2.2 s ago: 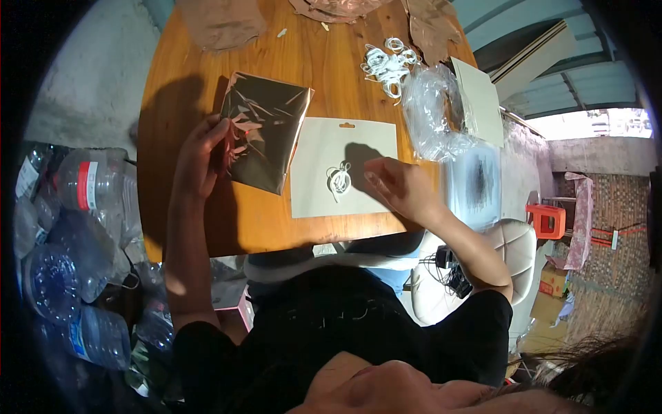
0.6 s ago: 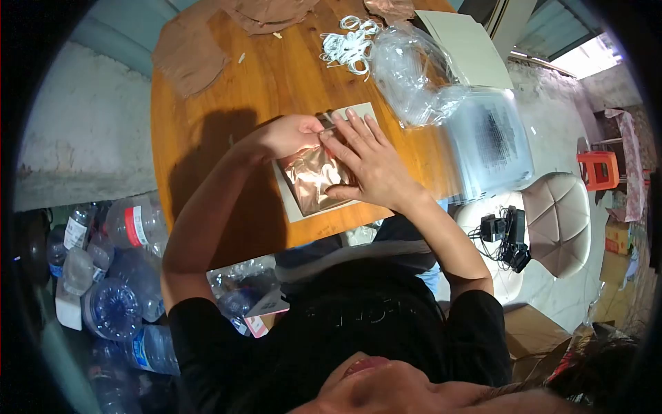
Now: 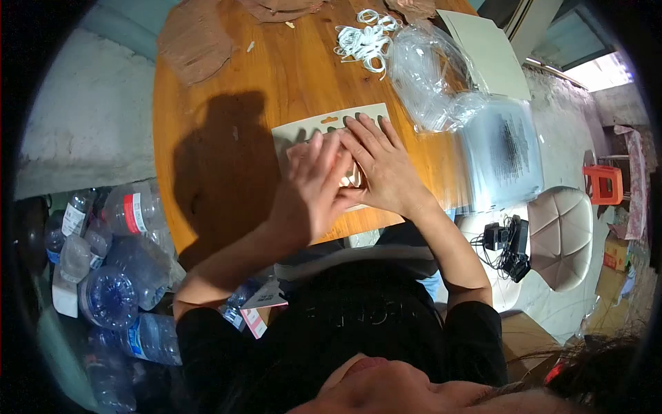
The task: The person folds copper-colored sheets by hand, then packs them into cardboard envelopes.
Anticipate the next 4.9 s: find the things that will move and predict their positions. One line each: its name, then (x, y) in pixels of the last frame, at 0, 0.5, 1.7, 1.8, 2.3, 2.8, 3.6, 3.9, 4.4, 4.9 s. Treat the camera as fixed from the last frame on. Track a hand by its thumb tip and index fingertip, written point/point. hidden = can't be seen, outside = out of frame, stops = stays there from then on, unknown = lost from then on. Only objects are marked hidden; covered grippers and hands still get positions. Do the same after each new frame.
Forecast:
right hand: (337, 193)/(341, 131) (388, 142)/(380, 113) (377, 153)/(351, 122) (375, 144)/(353, 116) (370, 136)/(362, 140) (380, 135)/(366, 136) (358, 134)/(374, 131) (348, 137)/(357, 142) (351, 133)/(364, 140) (355, 127)/(369, 135)

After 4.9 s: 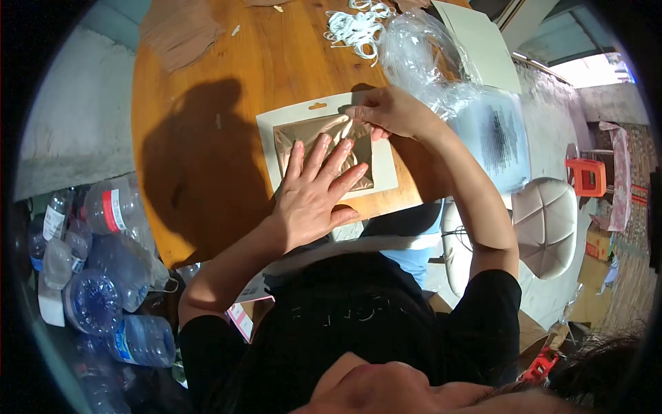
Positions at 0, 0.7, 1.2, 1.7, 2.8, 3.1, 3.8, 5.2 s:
folded copper foil sheet: (324, 155) (324, 156) (322, 157) (324, 159) (322, 156) (323, 158) (323, 158) (314, 131)
cream cardboard backing card: (326, 149) (326, 149) (326, 149) (326, 149) (326, 149) (326, 149) (326, 149) (317, 118)
left hand: (357, 217)/(363, 169) (354, 217)/(362, 165) (354, 218)/(363, 166) (357, 217)/(362, 165) (282, 140)/(263, 115) (341, 198)/(332, 147) (339, 194)/(330, 146) (300, 178)/(301, 160)
right hand: (346, 114)/(358, 122) (354, 117)/(357, 115) (349, 116)/(355, 120) (361, 125)/(371, 109) (346, 194)/(328, 119) (346, 193)/(328, 120) (337, 179)/(329, 114) (369, 134)/(371, 133)

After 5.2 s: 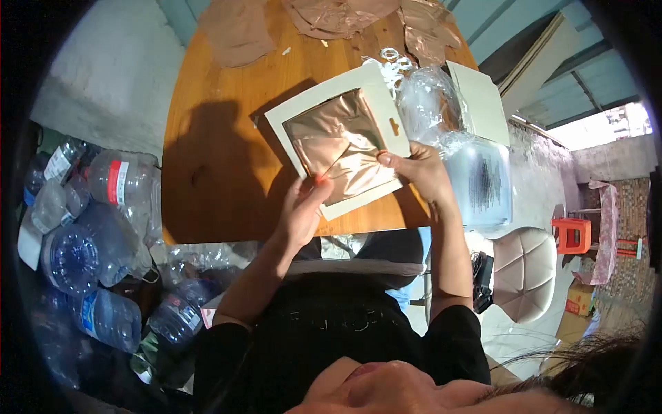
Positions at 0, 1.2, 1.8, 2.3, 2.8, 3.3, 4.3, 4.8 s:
folded copper foil sheet: (339, 147) (249, 136) (253, 163) (270, 165) (258, 154) (271, 165) (285, 176) (287, 172)
cream cardboard backing card: (341, 140) (260, 135) (261, 163) (276, 163) (264, 153) (278, 161) (291, 175) (292, 172)
clear plastic sleeve: hidden (530, 201) (353, 173) (358, 175) (353, 173) (360, 174) (363, 187) (363, 192)
left hand: (320, 183)/(323, 169) (245, 176)/(239, 160) (245, 186)/(245, 178) (261, 189)/(262, 186) (254, 180)/(254, 175) (262, 188)/(262, 183) (270, 196)/(268, 192) (270, 191)/(268, 190)
right hand: (381, 158)/(382, 160) (523, 209)/(513, 188) (347, 209)/(336, 189) (345, 213)/(338, 195) (342, 199)/(328, 182) (347, 191)/(337, 183) (343, 173)/(341, 168) (351, 151)/(347, 144)

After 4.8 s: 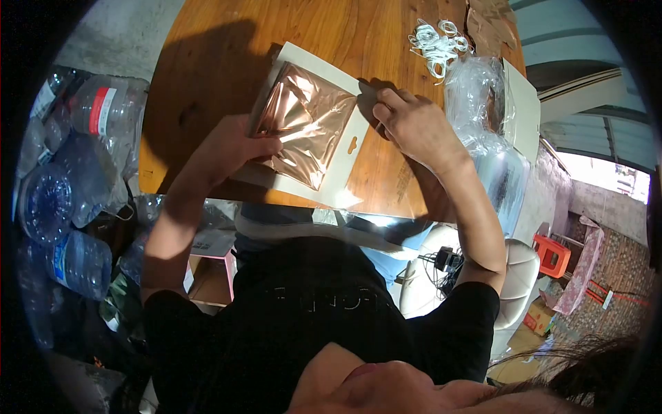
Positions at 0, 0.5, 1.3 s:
folded copper foil sheet: (304, 125) (322, 135) (330, 127)
cream cardboard backing card: (309, 126) (322, 135) (330, 133)
clear plastic sleeve: (386, 169) (388, 182) (393, 180)
left hand: (279, 144)/(275, 142) (298, 145)/(288, 151) (310, 145)/(296, 152)
right hand: (385, 119)/(382, 110) (381, 142)/(375, 132) (366, 187)/(362, 182)

